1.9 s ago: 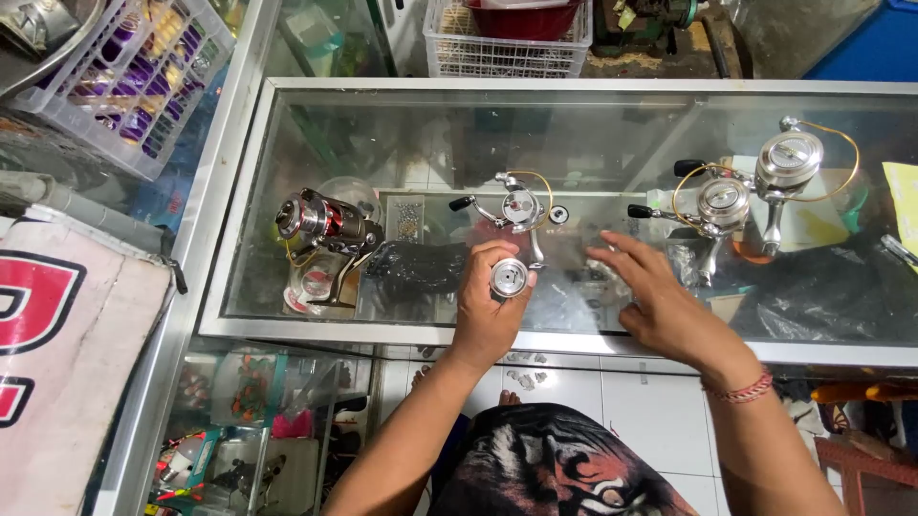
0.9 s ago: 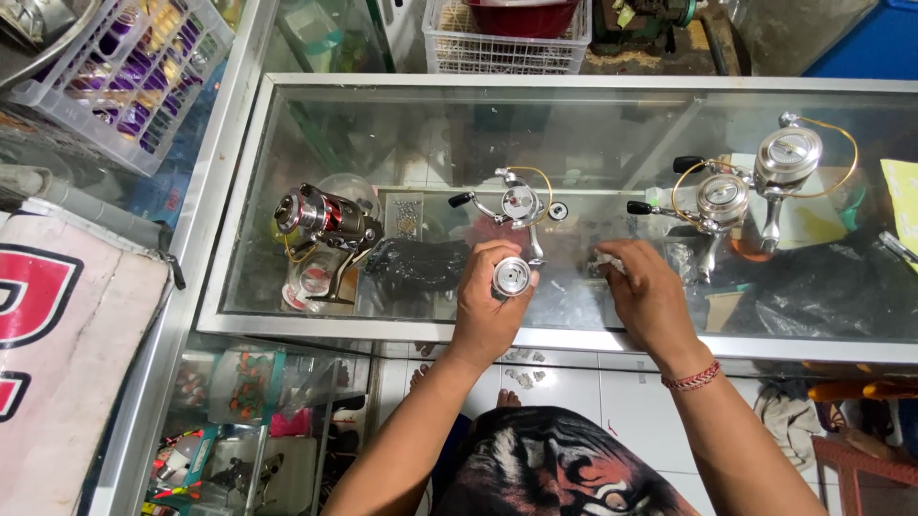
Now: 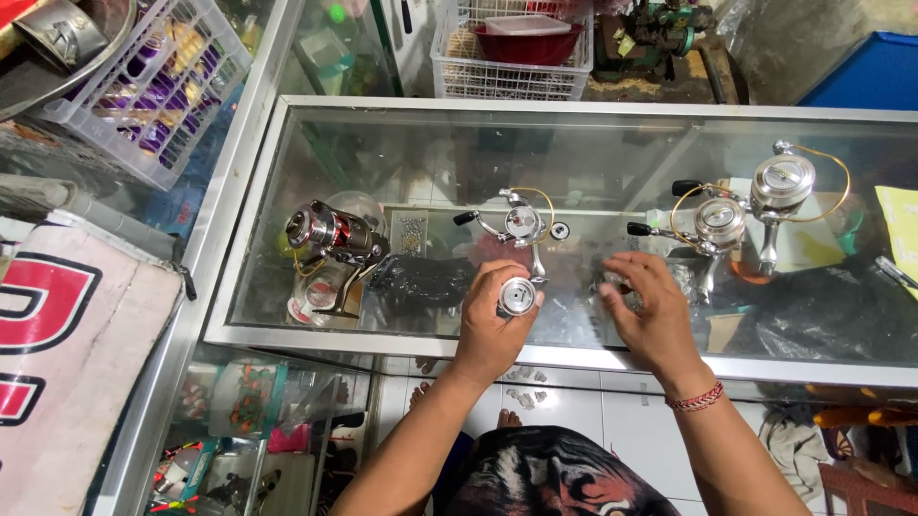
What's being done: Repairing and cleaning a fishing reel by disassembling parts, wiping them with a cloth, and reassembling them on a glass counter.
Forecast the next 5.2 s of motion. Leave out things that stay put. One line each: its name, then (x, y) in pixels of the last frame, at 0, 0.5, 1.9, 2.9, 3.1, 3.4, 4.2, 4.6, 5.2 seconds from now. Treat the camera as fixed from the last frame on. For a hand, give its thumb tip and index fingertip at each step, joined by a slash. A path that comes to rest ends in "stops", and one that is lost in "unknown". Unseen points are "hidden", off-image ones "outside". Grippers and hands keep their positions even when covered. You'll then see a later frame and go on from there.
silver and gold reel spool: (516, 295) (521, 297) (556, 298) (561, 303) (563, 304) (563, 307) (565, 314) (558, 309) (565, 307)
small white cloth: (614, 287) hidden (598, 291) (601, 306) (589, 295) (556, 302) (587, 305) (562, 305) (579, 293)
left hand: (539, 293)/(525, 276) (544, 294)/(530, 278) (582, 293)/(573, 277) (582, 305)/(576, 280) (578, 302)/(577, 283) (570, 306)/(575, 288) (580, 314)/(581, 287) (586, 314)/(589, 284) (583, 309)/(585, 291)
right hand: (601, 283)/(602, 264) (604, 284)/(591, 270) (576, 286)/(577, 272) (584, 293)/(577, 295) (577, 282)/(574, 279) (557, 301)/(549, 292) (590, 306)/(579, 298) (554, 333)/(537, 331) (581, 304)/(564, 302)

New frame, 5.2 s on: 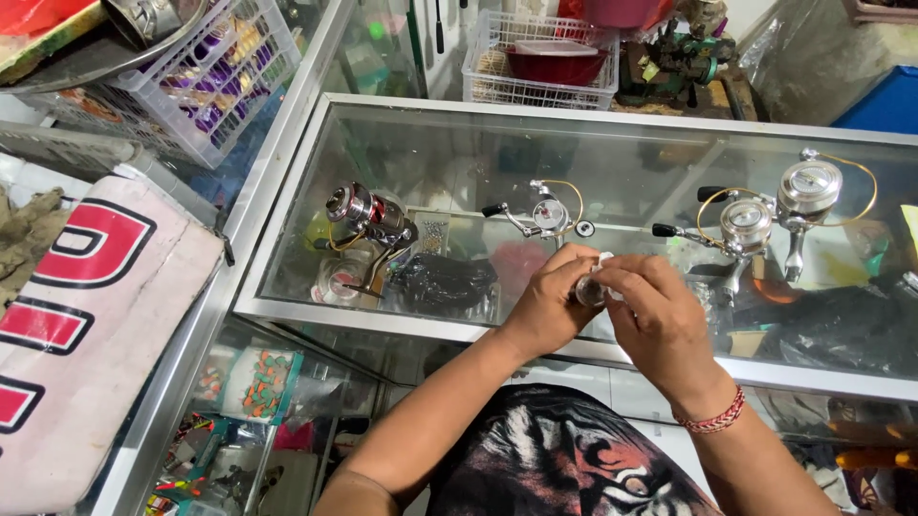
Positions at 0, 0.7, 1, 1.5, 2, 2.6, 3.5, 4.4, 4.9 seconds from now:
silver and gold reel spool: (591, 290) (586, 266) (578, 263) (580, 252) (578, 277) (571, 283) (582, 308) (579, 300) (584, 292)
small white cloth: (607, 272) (572, 276) (610, 266) (563, 257) (597, 251) (602, 276) (589, 305) (612, 330) (625, 285)
left hand: (609, 292)/(611, 274) (602, 273)/(608, 251) (582, 264)/(601, 243) (591, 251)/(601, 240) (600, 277)/(600, 262) (590, 289)/(593, 263) (599, 311)/(614, 298) (605, 308)/(602, 291) (612, 299)/(603, 276)
right hand: (608, 284)/(593, 279) (572, 303)/(569, 292) (605, 270)/(601, 259) (565, 284)/(555, 273) (612, 265)/(589, 255) (597, 287)/(592, 275) (593, 307)/(577, 311) (610, 327)/(595, 319) (616, 289)/(615, 280)

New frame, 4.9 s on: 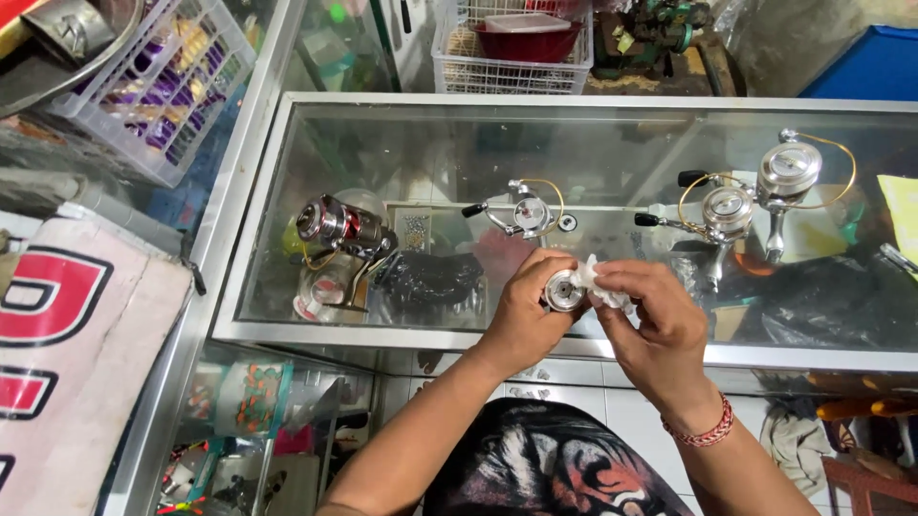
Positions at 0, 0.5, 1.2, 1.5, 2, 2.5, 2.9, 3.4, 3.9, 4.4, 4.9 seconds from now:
silver and gold reel spool: (564, 291) (571, 283) (533, 268) (535, 271) (546, 274) (514, 264) (489, 245) (497, 218) (520, 223) (529, 223) (516, 221)
small white cloth: (604, 285) (576, 302) (590, 298) (579, 286) (554, 277) (606, 267) (600, 267) (617, 274) stops
left hand: (593, 297)/(582, 274) (586, 298)/(596, 269) (507, 243)/(540, 242) (510, 241)/(542, 244) (524, 246)/(548, 253) (493, 244)/(513, 239) (479, 241)/(483, 220) (490, 228)/(493, 193) (529, 235)/(521, 189) (538, 237)/(526, 204) (532, 231)/(516, 203)
right hand: (595, 289)/(594, 282) (601, 313)/(577, 300) (583, 302)/(587, 290) (578, 293)/(578, 287) (555, 289)/(544, 285) (605, 269)/(603, 263) (597, 283)/(594, 264) (528, 289)/(530, 258) (532, 288)/(531, 280) stops

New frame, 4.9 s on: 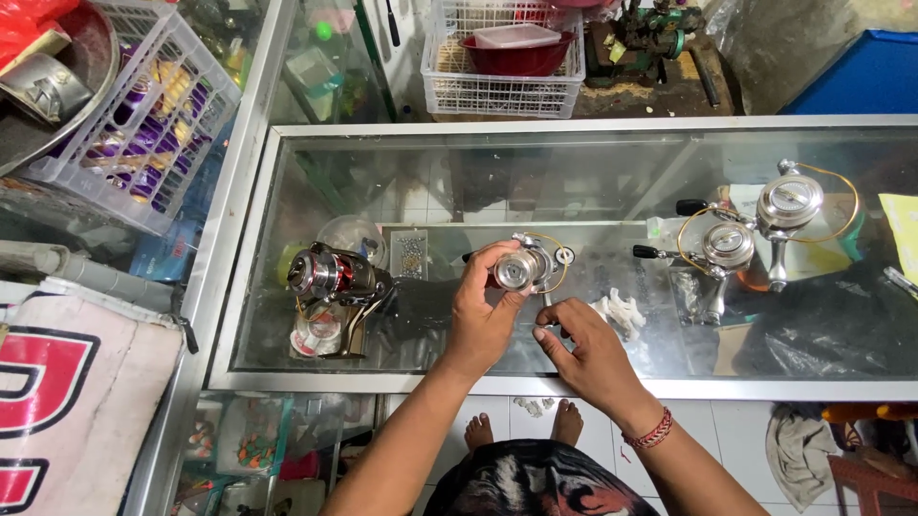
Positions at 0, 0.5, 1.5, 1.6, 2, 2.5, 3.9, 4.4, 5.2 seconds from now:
silver and gold reel spool: (515, 269) (491, 302) (561, 371) (555, 366) (579, 349) (583, 353) (567, 310) (539, 331) (584, 307)
silver fishing reel body with gold bail: (538, 264) (538, 264) (538, 264) (538, 264) (520, 283) (483, 319) (501, 337) (490, 342) (508, 354)
left hand: (531, 280)/(515, 251) (474, 293)/(505, 259) (482, 307)/(487, 297) (483, 310)/(488, 300) (453, 305)/(461, 305) (486, 322)/(499, 296) (533, 348)/(516, 311) (525, 343)/(525, 311) (524, 362)/(527, 332)
right hand: (534, 332)/(540, 324) (542, 344)/(552, 307) (545, 378)/(526, 321) (539, 371)/(522, 312) (545, 360)/(553, 345) (560, 364)/(565, 335) (548, 353)/(571, 280) (536, 359)/(527, 303) (617, 295)/(571, 267)

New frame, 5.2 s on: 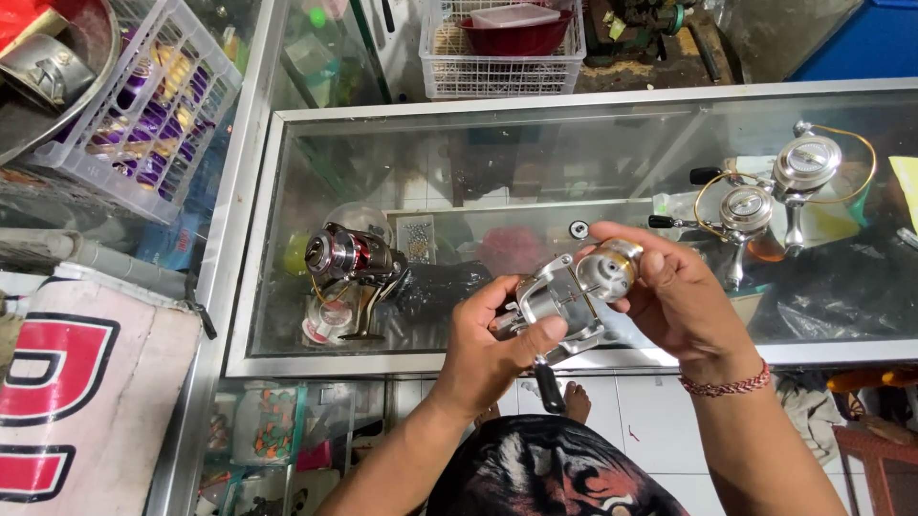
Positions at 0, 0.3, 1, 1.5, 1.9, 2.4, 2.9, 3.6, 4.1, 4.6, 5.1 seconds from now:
silver and gold reel spool: (610, 271) (604, 278) (593, 293) (583, 309) (553, 318) (523, 312) (521, 330) (617, 282) (589, 279) (497, 259) (508, 260)
silver fishing reel body with gold bail: (552, 307) (550, 309) (548, 312) (538, 321) (529, 328) (511, 324) (509, 336) (608, 296) (580, 296) (517, 284) (532, 287)
left hand: (558, 323)/(554, 297) (576, 326)/(552, 294) (564, 317)/(556, 298) (545, 313)/(558, 300) (515, 281)/(543, 298) (490, 286)/(514, 288) (494, 299)/(515, 297) (582, 324)/(563, 316) (567, 318)/(548, 266) (526, 272)/(518, 264) (532, 266)/(535, 248)
right hand: (646, 255)/(594, 232) (643, 264)/(595, 242) (616, 306)/(597, 252) (599, 334)/(585, 274) (590, 355)/(568, 291) (564, 400)/(543, 339) (538, 413)/(521, 419) (639, 373)/(619, 379) (595, 366)/(581, 365) (594, 306)/(582, 277) (586, 286)/(581, 272)

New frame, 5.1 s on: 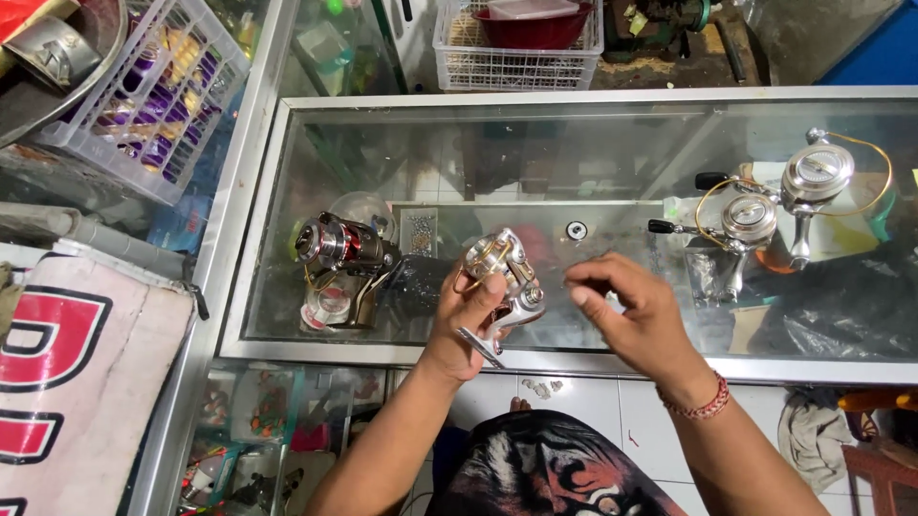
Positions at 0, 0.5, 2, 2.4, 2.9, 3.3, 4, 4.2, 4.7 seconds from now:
silver and gold reel spool: (486, 258) (499, 268) (547, 246) stops
silver fishing reel body with gold bail: (509, 287) (512, 294) (528, 258) stops
small round black and silver drag knob: (575, 231) (575, 231) (556, 243) (553, 245) (551, 246) (553, 244) (552, 246) (553, 245) hidden
left hand: (508, 265)/(516, 247) (545, 305)/(513, 256) (552, 267)/(539, 223) stops
right hand: (569, 288)/(564, 274) (543, 304)/(540, 287) (569, 248)/(556, 232) (557, 255)/(549, 238) (553, 259)/(546, 248) (560, 254)/(555, 243) (557, 257)/(552, 251) (561, 256)/(554, 251) (551, 258)/(546, 260)

